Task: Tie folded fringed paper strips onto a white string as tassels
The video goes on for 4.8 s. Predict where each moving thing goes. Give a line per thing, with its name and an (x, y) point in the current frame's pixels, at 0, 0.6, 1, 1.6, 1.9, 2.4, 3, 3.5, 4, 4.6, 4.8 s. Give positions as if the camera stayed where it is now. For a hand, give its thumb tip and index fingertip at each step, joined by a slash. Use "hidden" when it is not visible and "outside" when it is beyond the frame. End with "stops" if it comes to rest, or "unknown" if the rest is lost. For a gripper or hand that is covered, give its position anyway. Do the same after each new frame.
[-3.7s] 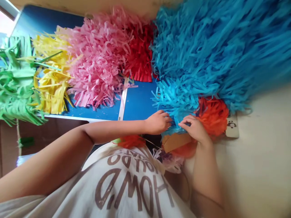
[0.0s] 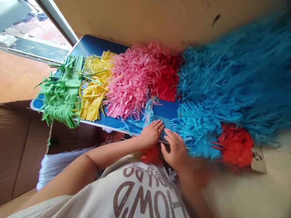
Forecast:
blue fringed paper strip: (157, 124) (159, 124) (159, 124) (164, 125) (162, 124) (159, 123) (160, 123) (159, 122) (161, 122) (160, 121) (158, 121)
left hand: (160, 135)/(164, 127) (155, 120)/(151, 122) (154, 120)/(150, 122) (157, 120)/(158, 121) (155, 129)/(156, 125) (151, 122)/(151, 124) (156, 121)/(153, 122) (154, 120)/(150, 121) (157, 123)/(155, 124) (156, 120)/(155, 121) (152, 120)/(153, 121)
right hand: (169, 145)/(167, 137) (166, 124)/(167, 126) (167, 122)/(168, 126) (175, 123)/(176, 122) (166, 130)/(165, 131) (166, 128)/(165, 128) (169, 125)/(168, 128) (167, 122)/(170, 125) (169, 124)/(168, 124) (164, 123)/(164, 123) (169, 124)/(168, 125)

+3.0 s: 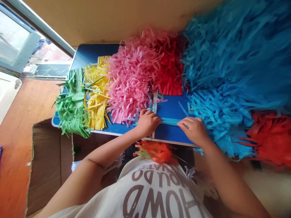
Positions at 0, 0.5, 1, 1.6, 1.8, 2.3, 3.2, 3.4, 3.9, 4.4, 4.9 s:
right hand: (178, 123)/(178, 126) (176, 119)/(180, 123) (178, 123)/(177, 123) (172, 122)/(172, 121) (179, 122)/(177, 123) (181, 122)/(183, 125) (175, 119)/(176, 122) (177, 119)/(177, 121) (173, 121)/(172, 123) (179, 122)/(181, 125) (180, 121)/(181, 123)

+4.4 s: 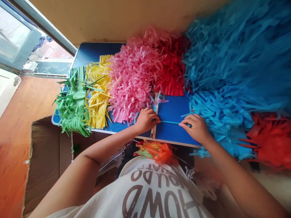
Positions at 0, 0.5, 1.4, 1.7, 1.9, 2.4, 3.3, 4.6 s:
blue fringed paper strip: (166, 122) (170, 123) (177, 158) (167, 155) (162, 149) (159, 136) (159, 129) (158, 132)
left hand: (161, 121)/(158, 121) (162, 122)/(166, 121) (168, 140)/(172, 138) (170, 136)/(170, 135) (171, 133)/(171, 133) (165, 121)/(166, 124) (163, 114)/(163, 119) (162, 116)/(160, 122)
right hand: (181, 122)/(182, 125) (181, 122)/(182, 123) (174, 141)/(170, 139) (172, 140)/(173, 138) (173, 133)/(175, 132) (189, 106)/(186, 103) (198, 121)/(204, 108) (196, 68)/(199, 66)

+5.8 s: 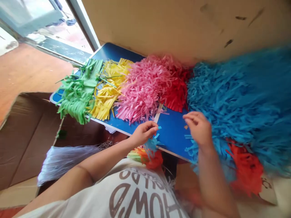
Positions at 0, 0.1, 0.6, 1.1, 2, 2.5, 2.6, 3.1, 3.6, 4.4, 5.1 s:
blue fringed paper strip: (151, 143) (151, 146) (155, 152) (154, 153) (155, 152) (156, 151) (155, 153) (155, 157) (157, 156) (172, 186) (157, 173)
white string: hidden hidden hidden hidden hidden hidden hidden hidden hidden (175, 174) (209, 212)
left hand: (159, 128)/(156, 131) (162, 132)/(160, 134) (169, 142)/(167, 143) (168, 146)/(167, 147) (168, 145)/(167, 146) (167, 147)/(167, 145) (166, 146)/(164, 147) (170, 149)/(169, 149) (170, 150)/(168, 149) (196, 186)/(188, 180) (176, 177)/(170, 173)
right hand: (187, 118)/(183, 117) (172, 131)/(171, 128) (173, 143)/(174, 142) (172, 146)/(171, 145) (173, 147)/(174, 146) (171, 147)/(171, 146) (170, 148)/(170, 144) (174, 150)/(171, 149) (173, 150)/(171, 150) (177, 178)/(174, 177) outside

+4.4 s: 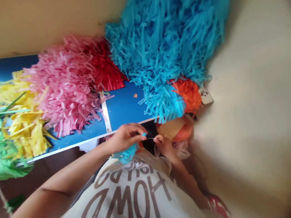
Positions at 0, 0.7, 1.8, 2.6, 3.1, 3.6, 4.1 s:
blue fringed paper strip: (128, 153) (131, 150) (133, 145) (128, 145) (128, 146) (128, 153) (124, 169)
white string: (151, 139) (177, 143) (148, 133) (145, 133) (145, 133) (143, 138) (141, 148)
left hand: (147, 137)/(144, 137) (150, 140)/(145, 141) (142, 130)/(142, 131) (138, 129)/(139, 130) (138, 130)/(139, 131) (138, 135)/(139, 136) (133, 149)/(134, 147)
right hand: (153, 139)/(152, 141) (285, 174)/(286, 167) (144, 141)/(139, 143) (150, 138)/(144, 143) (150, 140)/(145, 142) (146, 146)/(139, 149) (147, 158)/(142, 161)

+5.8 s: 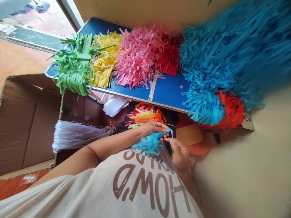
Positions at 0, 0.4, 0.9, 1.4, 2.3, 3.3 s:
blue fringed paper strip: (151, 142) (151, 142) (152, 142) (152, 144) (156, 143) (154, 148)
left hand: (167, 132)/(168, 131) (167, 131)/(168, 130) (169, 130)/(168, 129) (167, 134)/(166, 131) (170, 131)/(167, 130) (170, 138)/(171, 133)

